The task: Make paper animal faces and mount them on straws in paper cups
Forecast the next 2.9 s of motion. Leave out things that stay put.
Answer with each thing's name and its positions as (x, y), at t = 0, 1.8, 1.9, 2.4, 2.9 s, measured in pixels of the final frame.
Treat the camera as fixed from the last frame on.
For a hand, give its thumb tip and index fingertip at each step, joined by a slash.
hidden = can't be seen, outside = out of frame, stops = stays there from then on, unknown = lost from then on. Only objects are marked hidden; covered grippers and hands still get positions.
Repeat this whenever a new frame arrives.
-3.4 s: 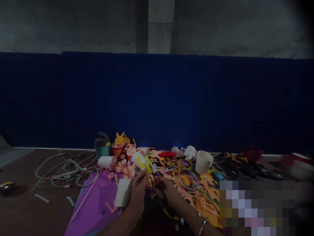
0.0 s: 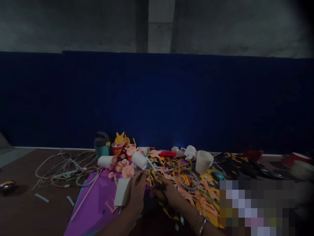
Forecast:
dark-handled scissors: (155, 178) hidden (156, 177) (156, 177) (161, 177)

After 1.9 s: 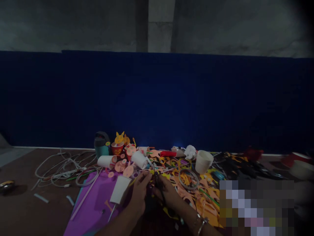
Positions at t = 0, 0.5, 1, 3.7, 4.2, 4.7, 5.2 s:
right hand: (151, 190)/(151, 181) (152, 190)/(152, 184) (155, 181)/(158, 179) (153, 190)/(156, 188) stops

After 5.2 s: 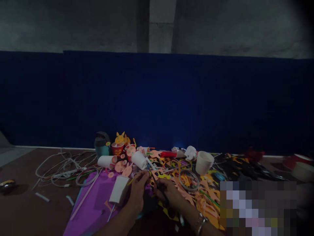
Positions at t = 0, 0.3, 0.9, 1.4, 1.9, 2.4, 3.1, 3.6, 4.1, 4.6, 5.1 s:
dark-handled scissors: (156, 179) (156, 180) (163, 176) (164, 176) (163, 176) (161, 176) (156, 178) (157, 178) (157, 178) (162, 176) (162, 176)
yellow paper piece: (150, 173) (150, 173) (157, 177) (158, 178) (157, 177) (154, 174) (152, 173) (153, 173) (152, 173) (156, 176) (157, 177)
left hand: (150, 174)/(149, 175) (150, 174)/(149, 176) (159, 179)/(158, 183) (160, 181)/(159, 184) (159, 180)/(157, 183) (154, 176)/(154, 177) (153, 175)/(153, 180) (153, 175)/(153, 177) (152, 175)/(152, 176) (156, 178)/(155, 181) (159, 180)/(158, 183)

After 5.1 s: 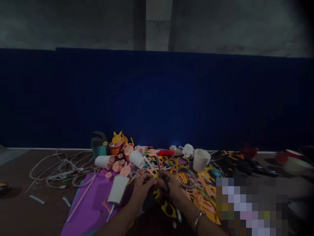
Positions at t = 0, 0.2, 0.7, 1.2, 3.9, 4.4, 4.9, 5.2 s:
dark-handled scissors: (160, 174) (159, 174) (160, 174) (161, 174) hidden (153, 176) stops
yellow paper piece: (155, 176) (155, 176) (155, 176) (156, 177) (150, 172) stops
left hand: (157, 178)/(156, 182) (156, 177)/(154, 181) (157, 178)/(155, 182) (157, 178)/(156, 183) (152, 175)/(151, 178) (151, 174)/(151, 175) unknown

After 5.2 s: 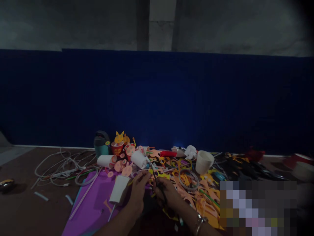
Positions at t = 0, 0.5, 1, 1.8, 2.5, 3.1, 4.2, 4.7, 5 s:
dark-handled scissors: (155, 178) (155, 179) (155, 178) (155, 179) (155, 179) (162, 175) (157, 177) stops
yellow paper piece: (151, 172) (150, 172) (150, 172) (150, 172) (150, 172) (157, 178) (153, 174) stops
left hand: (151, 175)/(150, 174) (149, 175)/(149, 174) (150, 174)/(149, 174) (150, 174)/(150, 173) (149, 174)/(148, 173) (158, 180)/(156, 180) (153, 176)/(154, 178) (154, 175)/(153, 179) (154, 176)/(153, 181)
right hand: (153, 189)/(156, 190) (154, 190)/(156, 191) (152, 191)/(155, 191) (153, 190)/(156, 191) (153, 191)/(156, 193) (156, 179)/(158, 181) (153, 187)/(154, 185) (151, 191)/(153, 189) (151, 191)/(153, 189)

